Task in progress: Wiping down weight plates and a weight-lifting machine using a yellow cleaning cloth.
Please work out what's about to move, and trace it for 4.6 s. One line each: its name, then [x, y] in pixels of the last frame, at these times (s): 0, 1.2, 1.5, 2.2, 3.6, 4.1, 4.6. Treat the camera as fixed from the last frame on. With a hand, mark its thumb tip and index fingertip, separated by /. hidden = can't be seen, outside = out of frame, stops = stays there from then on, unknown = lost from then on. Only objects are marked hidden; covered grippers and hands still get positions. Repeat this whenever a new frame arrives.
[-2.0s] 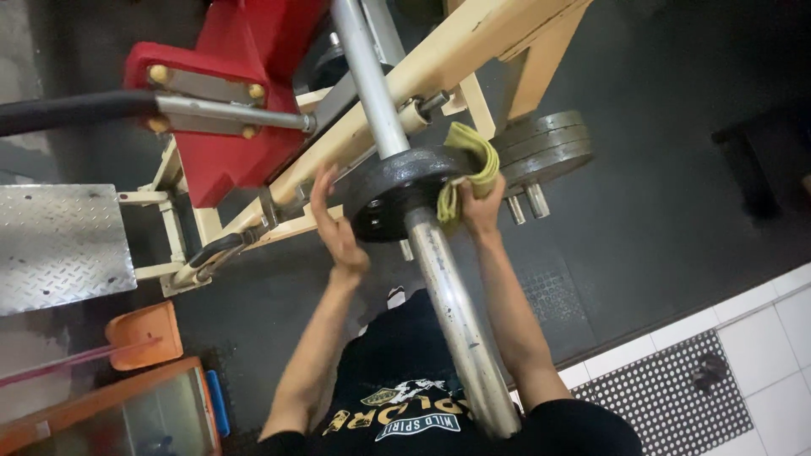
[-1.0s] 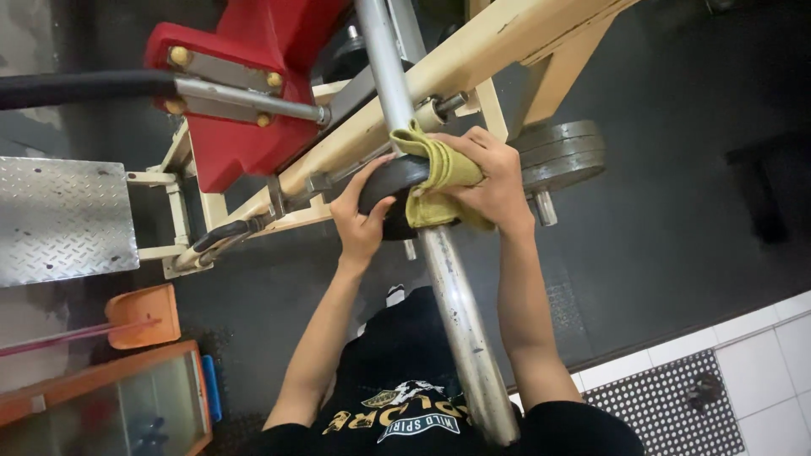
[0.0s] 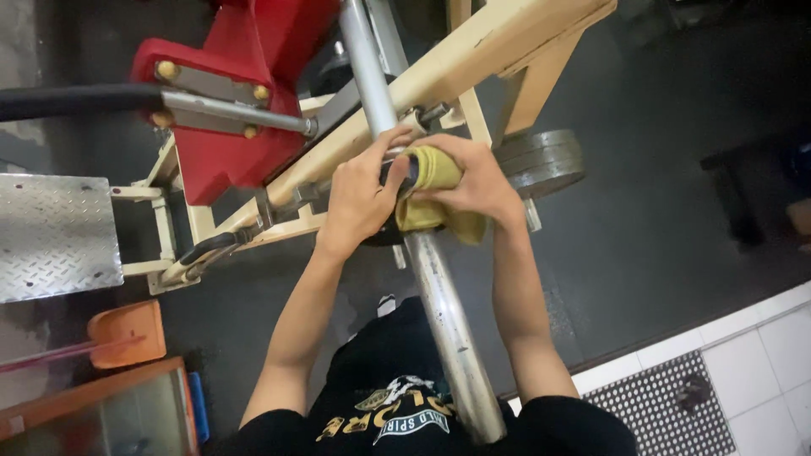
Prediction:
yellow cleaning cloth: [433, 185] [461, 179] [460, 185] [431, 190] [448, 132] [446, 178] [443, 225]
small black weight plate: [405, 196] [412, 190] [408, 192] [406, 199] [404, 141] [405, 166] [400, 231]
left hand: [410, 156]/[407, 124] [355, 197]/[360, 187] [338, 233]/[360, 200] [423, 170]/[415, 118] [365, 131]/[348, 122] [352, 159]/[348, 172] [322, 234]/[325, 235]
right hand: [416, 195]/[415, 143] [451, 179]/[463, 151] [457, 186]/[467, 172] [412, 199]/[416, 149] [460, 112]/[452, 119] unknown

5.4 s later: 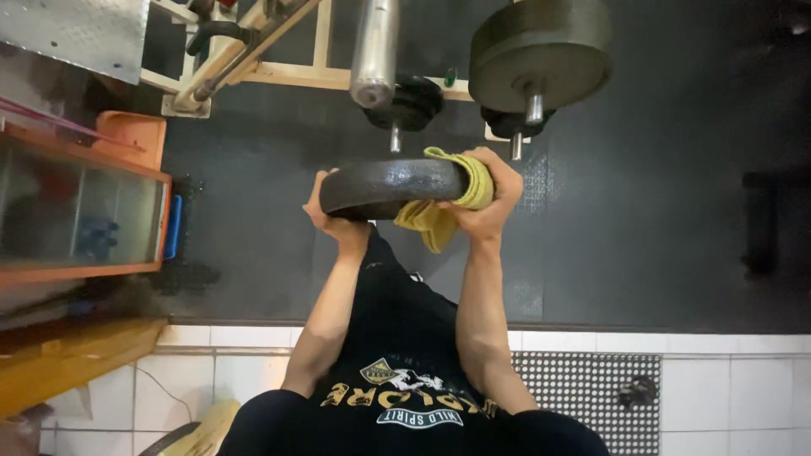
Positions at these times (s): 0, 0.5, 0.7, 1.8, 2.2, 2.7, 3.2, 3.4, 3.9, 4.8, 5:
yellow cleaning cloth: [454, 196] [464, 210] [462, 201] [442, 138] [447, 136] [458, 137] [452, 149] [466, 152] [481, 151] [531, 243] [562, 261]
small black weight plate: [395, 190] [417, 212] [426, 202] [419, 142] [425, 137] [429, 138] [446, 52] stops
left hand: [354, 179]/[346, 180] [367, 203]/[364, 198] [383, 184]/[379, 180] [388, 121]/[390, 133] [391, 121]/[394, 124] [398, 112]/[369, 95] [400, 111]/[385, 87] [393, 103]/[382, 85] [475, 153]/[471, 125] [552, 228]/[546, 220] [598, 238]/[599, 229]
right hand: [434, 200]/[463, 160] [446, 196]/[469, 178] [455, 182]/[473, 175] [451, 125]/[456, 111] [453, 129]/[460, 116] [453, 130]/[482, 127] [454, 141]/[482, 133] [471, 146]/[492, 142] [496, 155]/[515, 151] [537, 243]/[568, 274] [567, 258]/[595, 270]

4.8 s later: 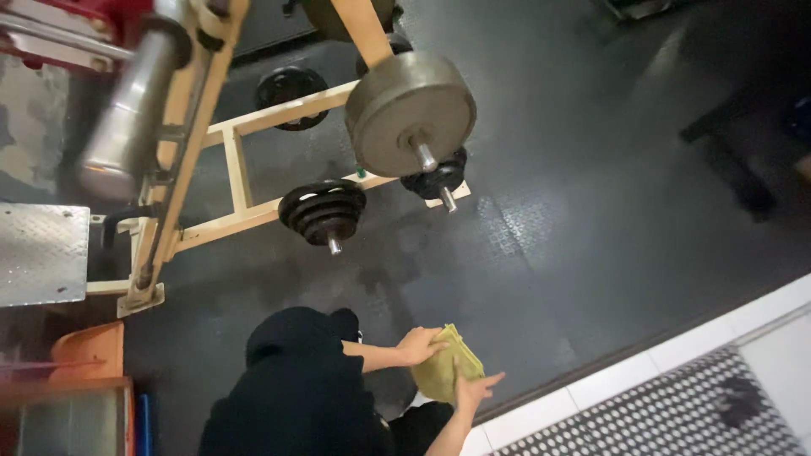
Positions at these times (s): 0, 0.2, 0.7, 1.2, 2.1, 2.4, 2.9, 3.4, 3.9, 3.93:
yellow cleaning cloth: [447, 364] [469, 374] [442, 279] [82, 179] [192, 94] [216, 104] [248, 50] [239, 60] [252, 66] [253, 65]
left hand: [449, 345]/[444, 338] [470, 343]/[470, 333] [412, 243]/[388, 184] [57, 90]/outside [166, 60]/[120, 39] [186, 36]/[209, 60] outside/[246, 12] outside/[231, 18] [222, 7]/[245, 32] [224, 9]/[246, 34]
right hand: [457, 359]/[506, 372] [480, 365]/[517, 360] [477, 241]/[519, 197] [148, 158]/[110, 80] [135, 47]/[168, 4] outside outside [225, 15]/[240, 13] [238, 24]/[249, 22] [236, 24]/[248, 22]

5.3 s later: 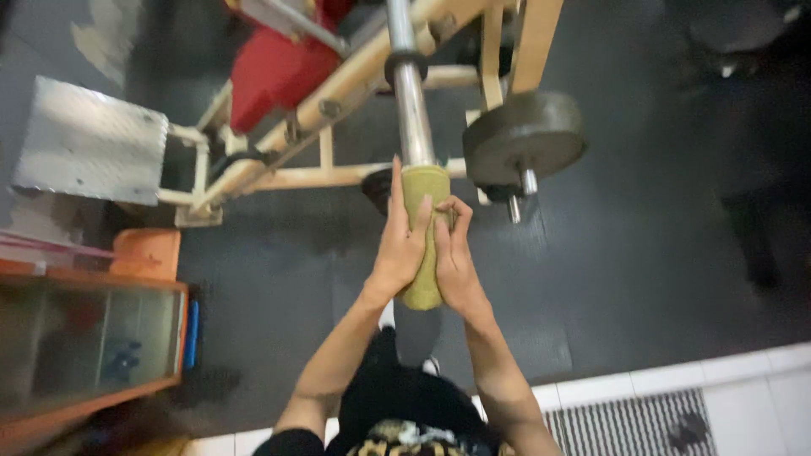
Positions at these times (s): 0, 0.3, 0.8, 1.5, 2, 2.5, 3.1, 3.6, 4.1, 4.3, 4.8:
yellow cleaning cloth: [424, 228] [428, 192] [416, 211] [424, 156] [439, 152] [438, 187] [433, 192] [437, 178] [427, 144] [425, 166] [452, 234]
left hand: [427, 201]/[393, 160] [419, 191]/[401, 139] [429, 174]/[406, 119] [414, 116]/[358, 91] [460, 222]/[481, 214] [472, 257]/[505, 249] [471, 238]/[497, 242] [493, 242]/[515, 240] [487, 238]/[505, 235] [453, 227]/[471, 224] [339, 148]/[354, 153]
right hand: [440, 224]/[440, 204] [414, 226]/[423, 192] [418, 194]/[415, 164] [432, 117]/[416, 94] [457, 157]/[425, 149] [479, 224]/[428, 195] [452, 208]/[422, 191] [448, 172]/[430, 164] [434, 130]/[420, 129] [428, 163]/[412, 159] [469, 255]/[457, 244]

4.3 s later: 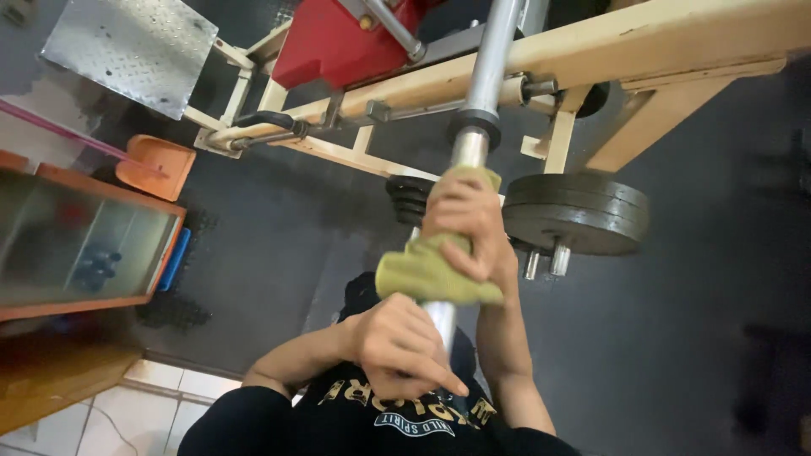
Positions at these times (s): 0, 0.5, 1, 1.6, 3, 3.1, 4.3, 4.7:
yellow cleaning cloth: [437, 253] [440, 345] [388, 217] [389, 119] [453, 83] [454, 84] [474, 83] [498, 23]
left hand: [434, 373]/[456, 386] [346, 191]/[363, 201] [375, 186]/[404, 227] [383, 101]/[389, 97] [475, 72]/[492, 69] [478, 72]/[493, 68] [480, 110]/[503, 105] [516, 36]/[528, 24]
right hand: [441, 255]/[426, 236] [449, 385]/[440, 363] [371, 223]/[386, 201] [410, 134]/[408, 122] [411, 127]/[426, 128] [414, 128]/[424, 126] [376, 83]/[379, 100] [414, 114]/[400, 121]

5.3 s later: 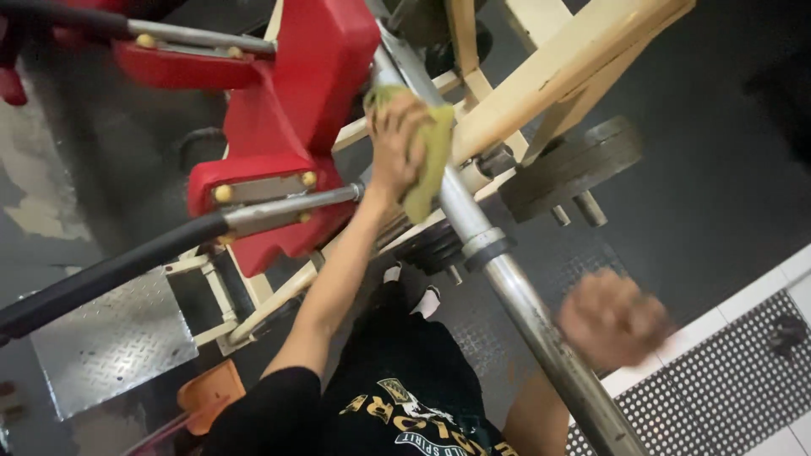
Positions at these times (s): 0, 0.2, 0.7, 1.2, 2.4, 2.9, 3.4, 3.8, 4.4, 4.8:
yellow cleaning cloth: [418, 146] [408, 126] [465, 224] [454, 276] [33, 248] [94, 216] [67, 257] [150, 206] [353, 207] [335, 221]
left hand: [427, 141]/[427, 117] [413, 106]/[415, 89] [467, 229]/[478, 218] [441, 257]/[446, 242] outside outside outside outside outside outside
right hand: [673, 339]/[628, 334] [653, 403]/[584, 396] [647, 355]/[603, 369] [498, 283]/[492, 271] [8, 309]/outside [85, 275]/[73, 202] [16, 324]/outside [132, 243]/[119, 206] [337, 220]/[348, 206] [329, 238]/[330, 200]

